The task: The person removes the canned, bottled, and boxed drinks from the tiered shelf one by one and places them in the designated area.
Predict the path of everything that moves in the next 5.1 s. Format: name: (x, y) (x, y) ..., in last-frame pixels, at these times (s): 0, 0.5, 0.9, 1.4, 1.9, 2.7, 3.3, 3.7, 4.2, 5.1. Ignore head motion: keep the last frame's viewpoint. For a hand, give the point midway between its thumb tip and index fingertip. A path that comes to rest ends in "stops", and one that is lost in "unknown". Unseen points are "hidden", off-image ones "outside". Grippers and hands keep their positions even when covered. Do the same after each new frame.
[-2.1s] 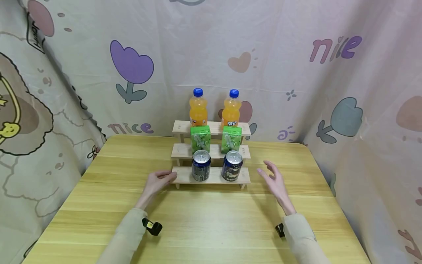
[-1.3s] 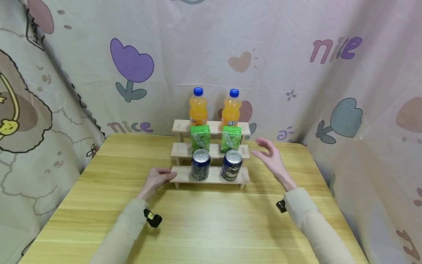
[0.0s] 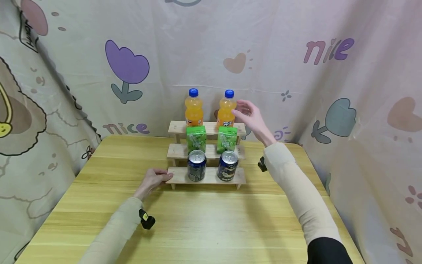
orange soda bottle with blue cap: (227, 111) (227, 111) (227, 111) (227, 112) (229, 112) (244, 112) (262, 123) (271, 134) (276, 145) (275, 154)
right hand: (232, 106) (226, 98) (223, 96) (222, 95) (225, 97) (246, 95) (265, 108) (274, 120) (278, 132) (278, 141)

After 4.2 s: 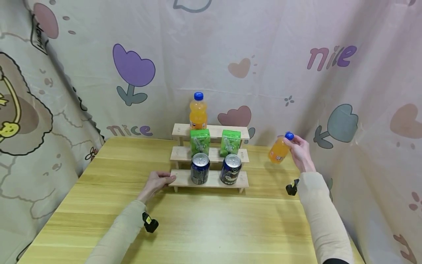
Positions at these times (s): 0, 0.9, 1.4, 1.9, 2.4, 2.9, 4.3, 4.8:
orange soda bottle with blue cap: (280, 149) (279, 158) stops
right hand: (282, 136) (281, 145) (280, 146) (283, 141) (272, 125) (238, 112) (194, 98) (189, 98)

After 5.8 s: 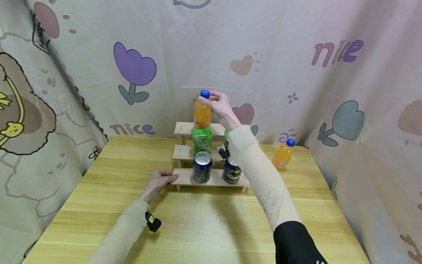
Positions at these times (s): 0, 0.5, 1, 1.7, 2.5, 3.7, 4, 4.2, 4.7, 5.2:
orange soda bottle with blue cap: (203, 111) (212, 109) (226, 105) (250, 111) (271, 129) (267, 152) (266, 153) stops
right hand: (195, 96) (208, 90) (226, 86) (254, 91) (274, 111) (267, 138) (266, 139) stops

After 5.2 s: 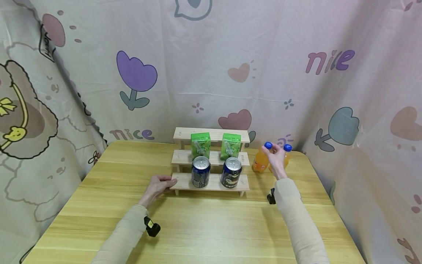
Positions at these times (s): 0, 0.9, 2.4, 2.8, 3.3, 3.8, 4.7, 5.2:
green drink carton: (231, 146) (231, 146) (231, 146) (234, 146) (243, 146) (256, 150) (278, 162) (283, 168)
right hand: (262, 145) (254, 136) (228, 139) (232, 139) (243, 138) (256, 143) (278, 155) (284, 161)

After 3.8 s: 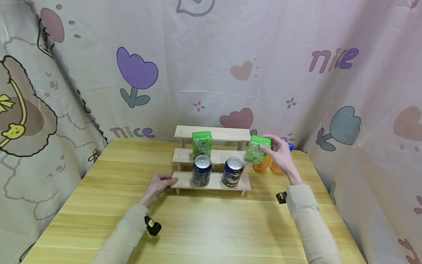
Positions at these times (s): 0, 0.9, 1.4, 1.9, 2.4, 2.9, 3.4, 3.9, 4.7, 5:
green drink carton: (258, 150) (280, 162) (285, 167) (288, 172) stops
right hand: (258, 142) (280, 155) (286, 161) (287, 165) (286, 168) (288, 169) (290, 168) (291, 165) (277, 148) (256, 147)

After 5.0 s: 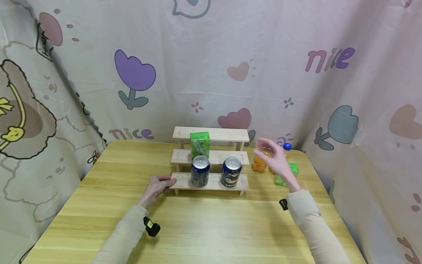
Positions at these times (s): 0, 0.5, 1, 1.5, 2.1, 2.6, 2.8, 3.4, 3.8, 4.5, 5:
green drink carton: (200, 144) (200, 144) (200, 144) (200, 144) (200, 144) (200, 145) (200, 145) (207, 140) (217, 138) (239, 139) (253, 145)
right hand: (254, 147) (225, 142) (210, 138) (203, 137) (198, 138) (199, 140) (199, 140) (208, 135) (220, 133) (244, 135) (258, 141)

